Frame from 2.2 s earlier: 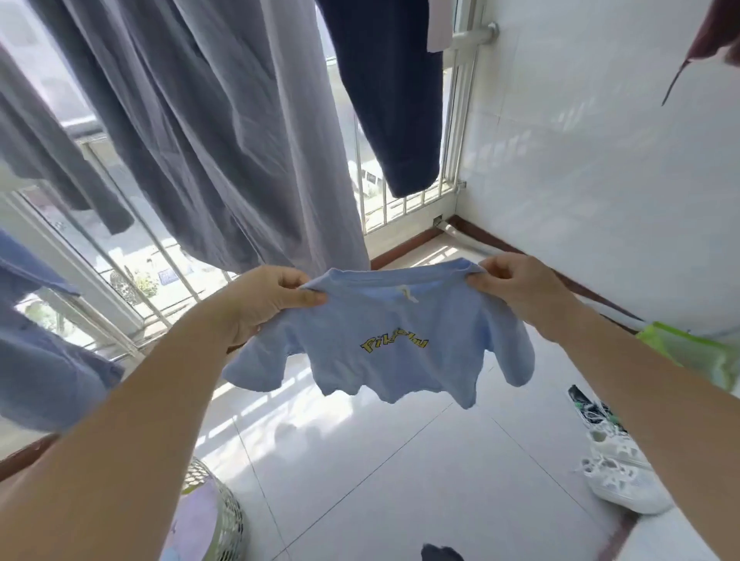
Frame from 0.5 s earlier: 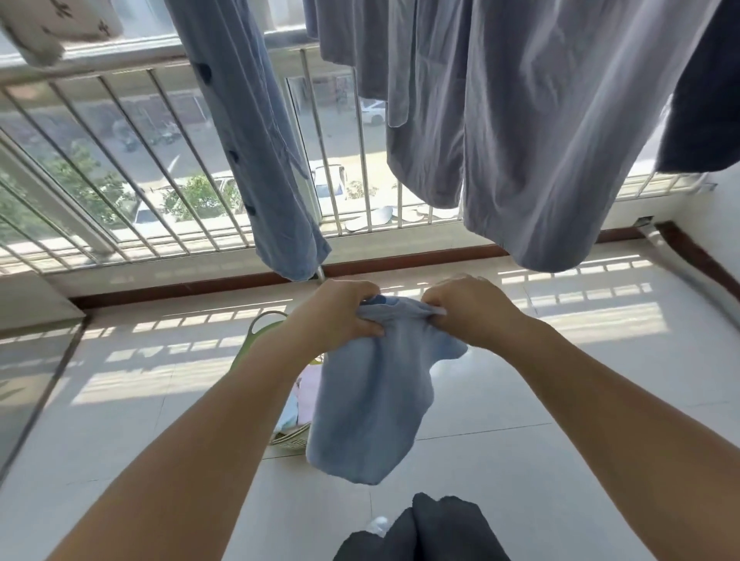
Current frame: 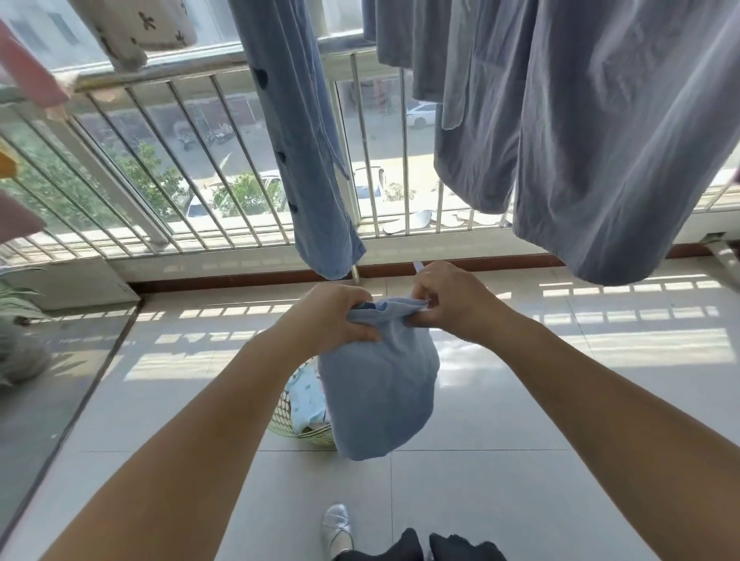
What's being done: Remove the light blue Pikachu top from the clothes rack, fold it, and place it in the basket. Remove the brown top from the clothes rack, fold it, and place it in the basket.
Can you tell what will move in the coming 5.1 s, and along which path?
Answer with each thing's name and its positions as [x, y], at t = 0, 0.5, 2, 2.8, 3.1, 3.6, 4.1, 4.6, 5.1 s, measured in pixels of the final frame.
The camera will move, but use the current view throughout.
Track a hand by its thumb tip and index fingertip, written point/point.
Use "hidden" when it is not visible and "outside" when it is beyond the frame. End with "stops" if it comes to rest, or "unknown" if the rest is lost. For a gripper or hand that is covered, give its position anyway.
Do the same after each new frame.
light blue Pikachu top: [379, 376] [316, 332] [300, 346] [327, 384] [332, 387] [336, 395] [320, 381] [320, 381] hidden
left hand: [384, 329]/[369, 316] [274, 302]/[263, 299] [284, 350]/[291, 352] [314, 376]/[322, 356] [322, 417]/[334, 406] [329, 428]/[336, 418] [320, 401]/[329, 397] [332, 346]/[351, 333] [564, 317]/[586, 314]
right hand: [405, 321]/[415, 308] [317, 293]/[303, 279] [321, 354]/[309, 348] [341, 372]/[337, 361] [338, 415]/[336, 410] [334, 423]/[336, 414] [334, 401]/[331, 396] [355, 366]/[352, 358] [564, 371]/[565, 333]

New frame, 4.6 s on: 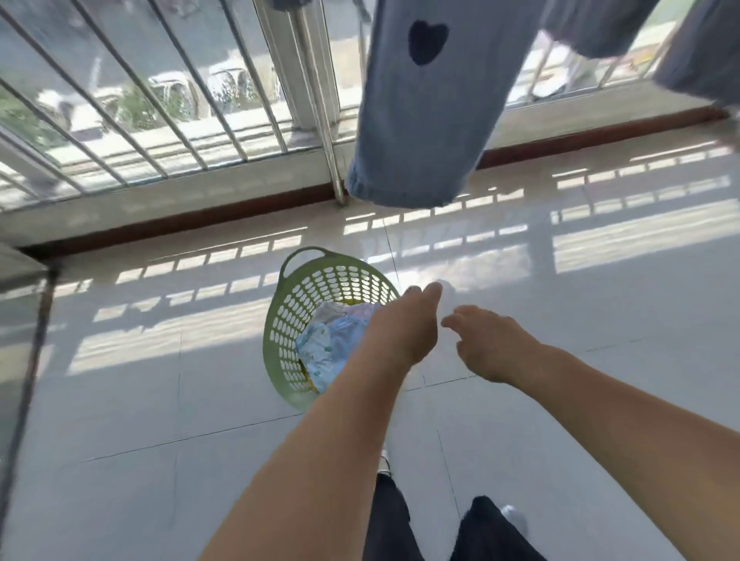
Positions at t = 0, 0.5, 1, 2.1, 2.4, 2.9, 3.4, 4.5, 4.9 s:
left hand: [419, 313]/[438, 285] outside unknown
right hand: [459, 336]/[440, 320] outside unknown

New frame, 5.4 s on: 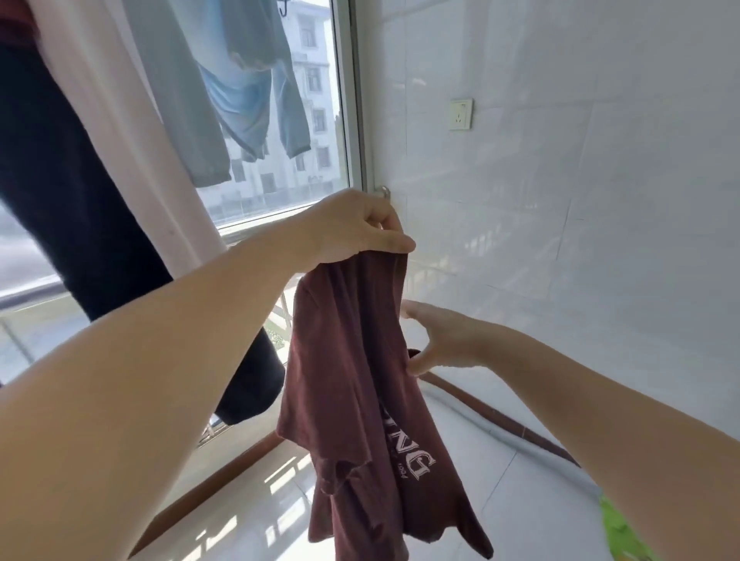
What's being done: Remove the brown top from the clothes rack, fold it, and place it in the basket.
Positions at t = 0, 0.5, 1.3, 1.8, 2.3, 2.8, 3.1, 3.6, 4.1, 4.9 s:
brown printed T-shirt: [364, 405] [267, 505] [245, 538] outside outside outside outside outside outside hidden
left hand: [418, 244]/[401, 247] [280, 336]/[268, 343] [163, 444]/[148, 453] [241, 506]/[245, 514] [211, 522]/[237, 515] outside outside outside outside unknown
right hand: [406, 371]/[382, 308] [356, 473]/[357, 460] [339, 445]/[337, 457] [271, 475]/[280, 490] [211, 557]/[231, 524] outside outside outside outside unknown

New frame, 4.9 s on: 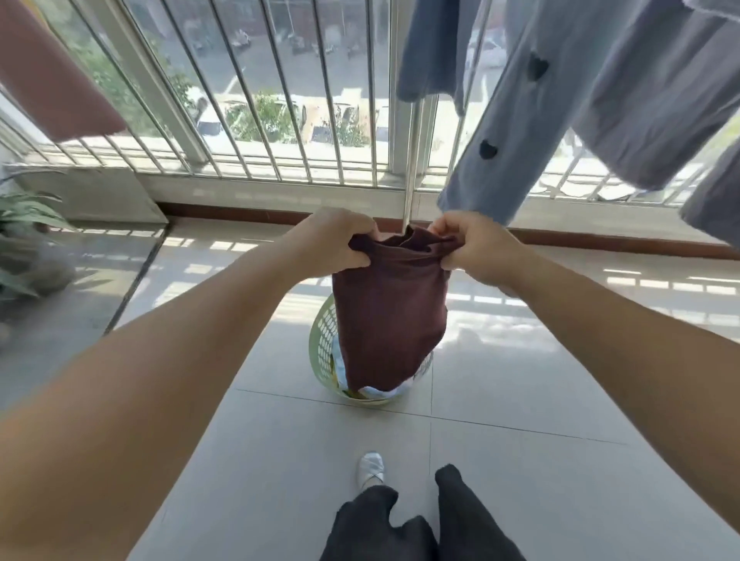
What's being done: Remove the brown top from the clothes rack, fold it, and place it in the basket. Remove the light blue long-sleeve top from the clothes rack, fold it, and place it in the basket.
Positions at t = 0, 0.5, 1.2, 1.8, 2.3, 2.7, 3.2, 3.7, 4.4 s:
brown printed T-shirt: [388, 310] [356, 280] [367, 345] [375, 340] [383, 349] [383, 349] hidden hidden hidden
left hand: [365, 256]/[377, 241] [330, 240]/[338, 233] [345, 370]/[354, 368] [355, 332]/[360, 316] [373, 324]/[381, 302] [453, 293]/[476, 259] outside unknown
right hand: [447, 265]/[428, 245] [389, 243]/[375, 233] [393, 374]/[376, 364] [394, 326]/[393, 313] [397, 315]/[396, 300] [474, 286]/[475, 264] outside unknown

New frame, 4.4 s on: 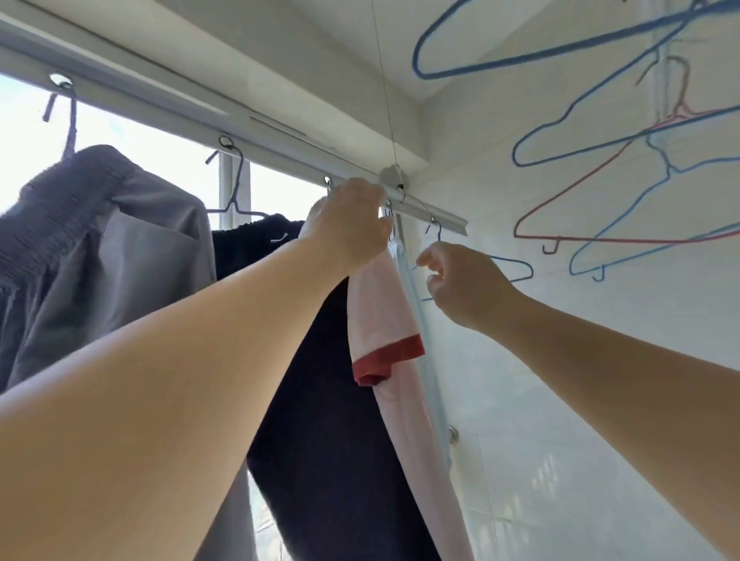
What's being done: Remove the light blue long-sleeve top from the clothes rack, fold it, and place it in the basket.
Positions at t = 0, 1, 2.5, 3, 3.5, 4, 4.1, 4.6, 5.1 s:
light blue long-sleeve top: [419, 335] [442, 331] [484, 342] [486, 340] [481, 344] [473, 372] [479, 379] [551, 477] outside
left hand: [385, 209]/[385, 191] [402, 242]/[405, 240] [438, 269]/[431, 246] [466, 254]/[475, 255] [475, 248]/[476, 239] [482, 264]/[487, 247] [482, 268]/[488, 241] [467, 412]/[473, 396] outside
right hand: [434, 274]/[414, 255] [463, 261]/[458, 269] [501, 272]/[495, 253] [473, 264]/[473, 253] [490, 263]/[487, 269] [495, 305]/[489, 309] [492, 306]/[487, 311] [495, 393]/[492, 399] [551, 510]/[553, 518]

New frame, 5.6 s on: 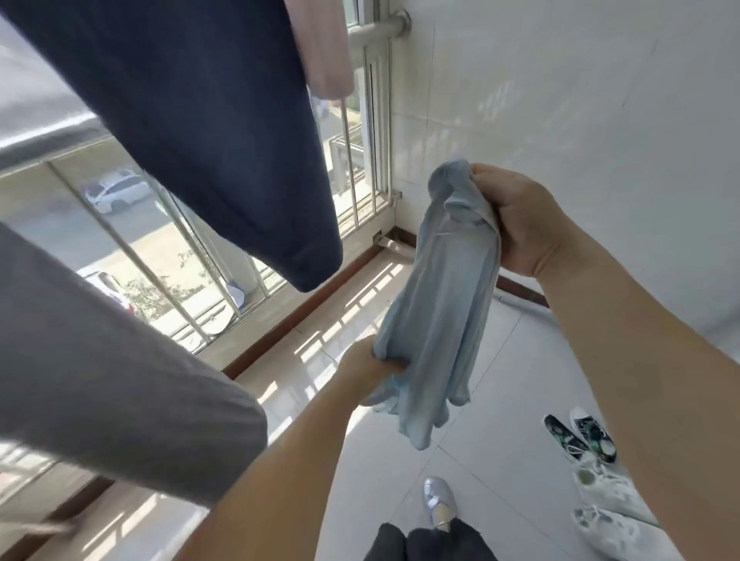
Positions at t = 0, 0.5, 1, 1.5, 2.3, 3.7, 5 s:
light blue long-sleeve top: [437, 307] [414, 457] [443, 492] [412, 558] outside outside outside
left hand: [407, 366]/[400, 350] [356, 424]/[345, 427] [335, 468]/[348, 458] outside/[297, 558] outside outside unknown
right hand: [451, 187]/[445, 196] [425, 362]/[438, 367] [492, 461]/[504, 450] [486, 441]/[488, 439] outside outside outside

